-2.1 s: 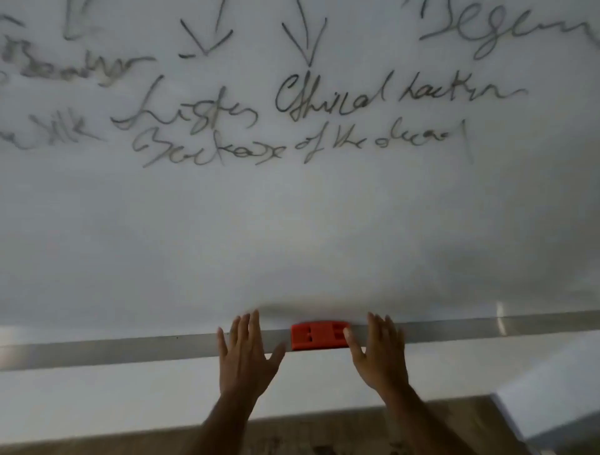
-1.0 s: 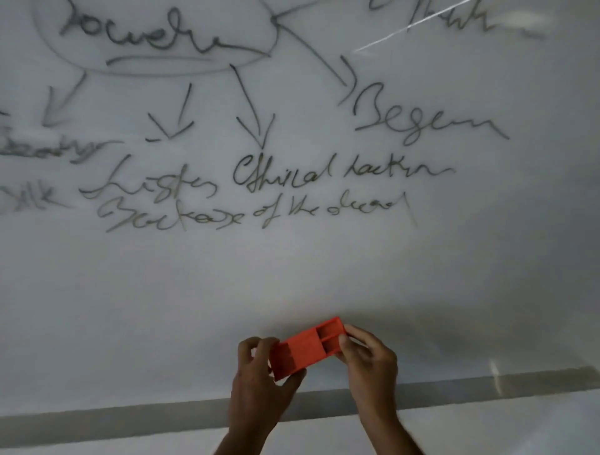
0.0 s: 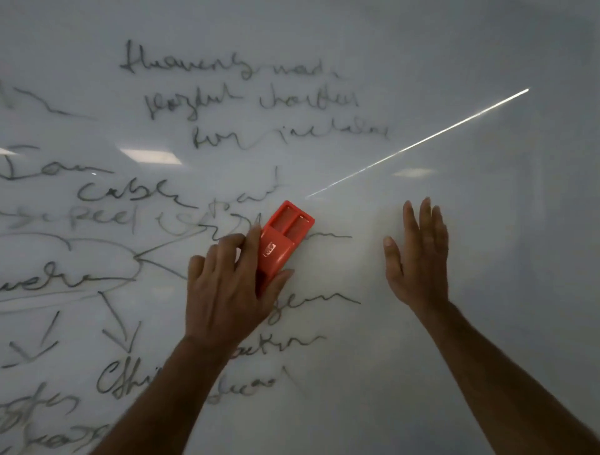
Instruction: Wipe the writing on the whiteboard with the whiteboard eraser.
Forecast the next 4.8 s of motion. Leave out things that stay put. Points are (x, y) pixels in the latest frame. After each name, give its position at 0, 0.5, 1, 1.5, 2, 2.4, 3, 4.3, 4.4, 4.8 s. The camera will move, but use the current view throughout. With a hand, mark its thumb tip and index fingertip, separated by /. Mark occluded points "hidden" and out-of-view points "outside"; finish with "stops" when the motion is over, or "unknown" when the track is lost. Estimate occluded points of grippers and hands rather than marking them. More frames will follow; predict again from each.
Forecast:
red whiteboard eraser: (277, 246) (229, 204) (296, 187) (346, 229) (377, 126) (94, 65) (280, 162) (304, 141) (292, 170) (164, 236)
left hand: (279, 263)/(241, 224) (234, 225)/(187, 194) (290, 212)/(274, 172) (328, 235)/(337, 198) (365, 142)/(363, 95) (103, 93)/(35, 43) (281, 195)/(273, 156) (298, 160)/(288, 113) (280, 191)/(271, 146) (174, 259)/(140, 219)
right hand: (390, 238)/(410, 206) (384, 230)/(407, 199) (385, 230)/(406, 200) (387, 230)/(406, 200) (384, 233)/(403, 200) (381, 230)/(401, 200) (364, 225)/(391, 198) (353, 209)/(381, 179) (348, 199)/(373, 168) (309, 180)/(324, 145)

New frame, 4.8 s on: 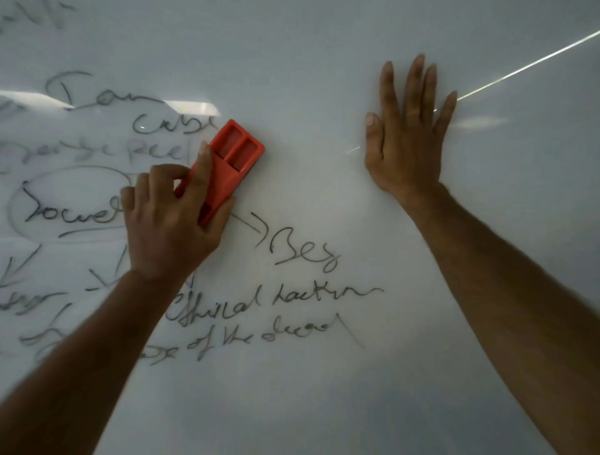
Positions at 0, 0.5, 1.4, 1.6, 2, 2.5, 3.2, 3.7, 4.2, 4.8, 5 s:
red whiteboard eraser: (219, 172) (313, 282) (338, 338) (286, 283) (203, 244) (259, 370) (182, 370) (94, 148) (175, 73) (172, 108) (177, 196)
left hand: (229, 198)/(194, 153) (297, 282)/(307, 254) (311, 326)/(336, 310) (270, 278)/(278, 250) (205, 269)/(183, 233) (241, 366)/(260, 350) (164, 355)/(183, 344) (92, 167)/(54, 115) (181, 112)/(141, 50) (173, 139)/(141, 84) (172, 211)/(163, 166)
right hand: (378, 111)/(400, 65) (368, 118)/(393, 74) (356, 129)/(371, 80) (354, 126)/(371, 79) (331, 113)/(357, 77) (316, 119)/(351, 82) (296, 128)/(329, 89) (270, 137)/(295, 92) stops

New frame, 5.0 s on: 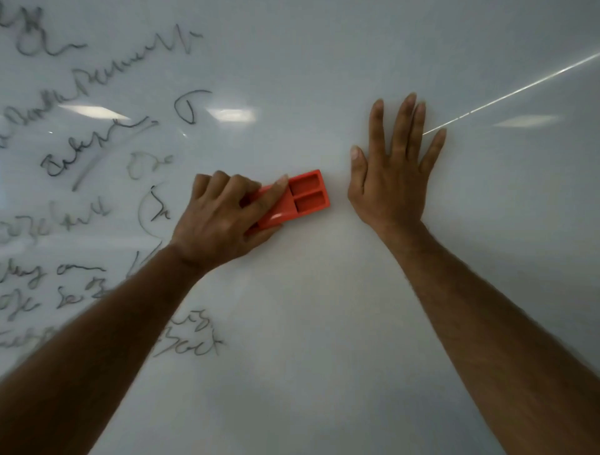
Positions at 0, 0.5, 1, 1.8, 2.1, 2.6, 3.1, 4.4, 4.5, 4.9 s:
red whiteboard eraser: (282, 200) (192, 150) outside (208, 102) outside (134, 165) (216, 371) (57, 182) (76, 239) (97, 366)
left hand: (276, 213)/(273, 172) (188, 161)/(184, 113) outside (193, 108)/(182, 53) (12, 61)/outside (143, 193)/(113, 152) (202, 370)/(222, 352) (64, 211)/(28, 172) (78, 256)/(56, 221) (92, 362)/(100, 349)
right hand: (363, 146)/(390, 103) (320, 149)/(348, 106) (300, 132)/(337, 94) (301, 132)/(336, 95) (299, 131)/(335, 94) (294, 132)/(332, 98) (246, 156)/(280, 121) (233, 156)/(265, 123) (232, 157)/(265, 125) (215, 163)/(251, 135)

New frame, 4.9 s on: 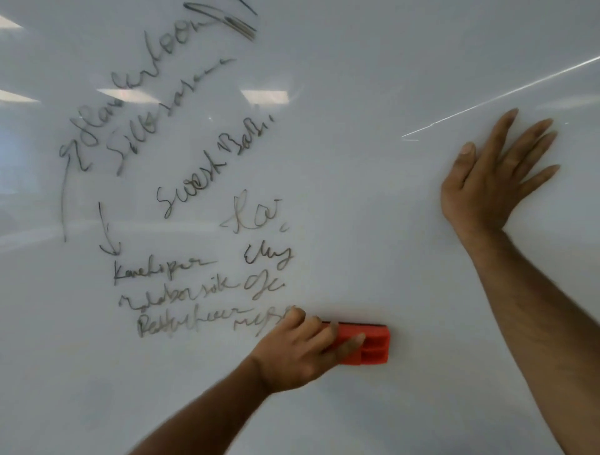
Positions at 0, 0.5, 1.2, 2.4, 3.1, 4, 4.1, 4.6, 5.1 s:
red whiteboard eraser: (350, 343) (280, 287) (63, 249) (65, 298) (90, 120) (171, 92) (164, 76) outside (244, 88)
left hand: (334, 340)/(356, 327) (271, 291)/(271, 267) (87, 253)/(33, 245) (90, 303)/(38, 296) (122, 148)/(64, 119) (178, 115)/(145, 69) (169, 95)/(129, 50) (231, 18)/outside (236, 110)/(223, 53)
right hand: (477, 147)/(522, 118) (417, 154)/(460, 123) (367, 166)/(403, 132) (358, 169)/(397, 137) stops

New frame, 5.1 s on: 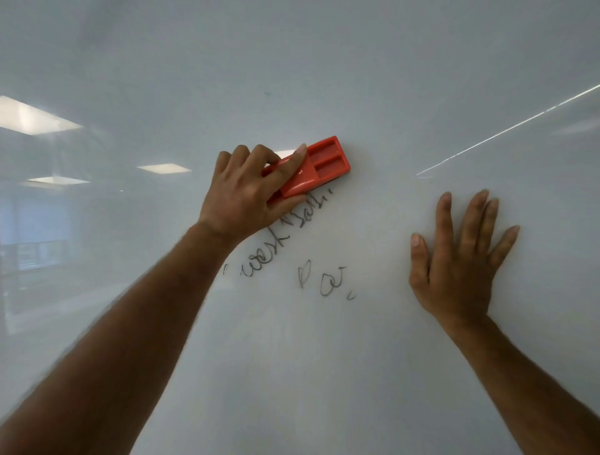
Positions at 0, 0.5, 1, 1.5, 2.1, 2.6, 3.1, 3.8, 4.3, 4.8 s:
red whiteboard eraser: (306, 169) (165, 229) (213, 214) (339, 194) (191, 269) (330, 264) (337, 338) (165, 109) (300, 82) (368, 237)
left hand: (298, 188)/(287, 143) (174, 246)/(137, 216) (242, 226)/(195, 213) (343, 213)/(317, 177) (203, 283)/(166, 256) (342, 281)/(313, 252) (328, 339)/(343, 313) (187, 121)/(140, 100) (312, 107)/(276, 68) (368, 260)/(359, 220)
right hand: (423, 234)/(456, 196) (423, 232)/(456, 196) (423, 233)/(455, 197) (422, 232)/(454, 196) (423, 233)/(454, 197) (421, 234)/(453, 197) (421, 237)/(452, 199) (421, 237)/(452, 199) (419, 237)/(449, 199) (424, 240)/(445, 203)

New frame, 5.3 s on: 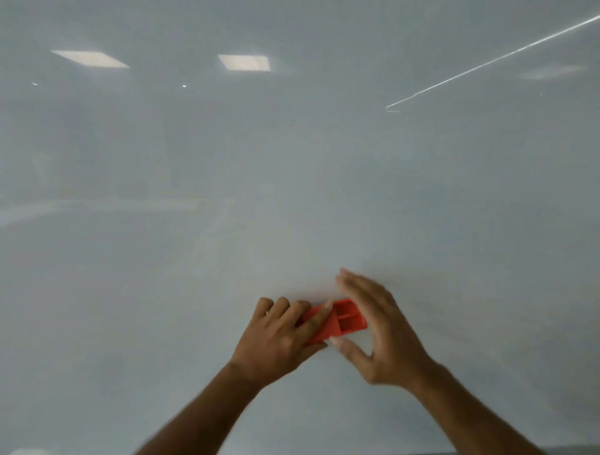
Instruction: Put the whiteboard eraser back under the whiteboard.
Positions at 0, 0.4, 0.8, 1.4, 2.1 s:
red whiteboard eraser: (329, 321) (333, 439) (324, 451) outside outside
left hand: (326, 337)/(324, 300) outside/(327, 419) outside/(315, 442) outside outside
right hand: (335, 330)/(343, 277) outside/(332, 412) outside/(330, 436) outside outside

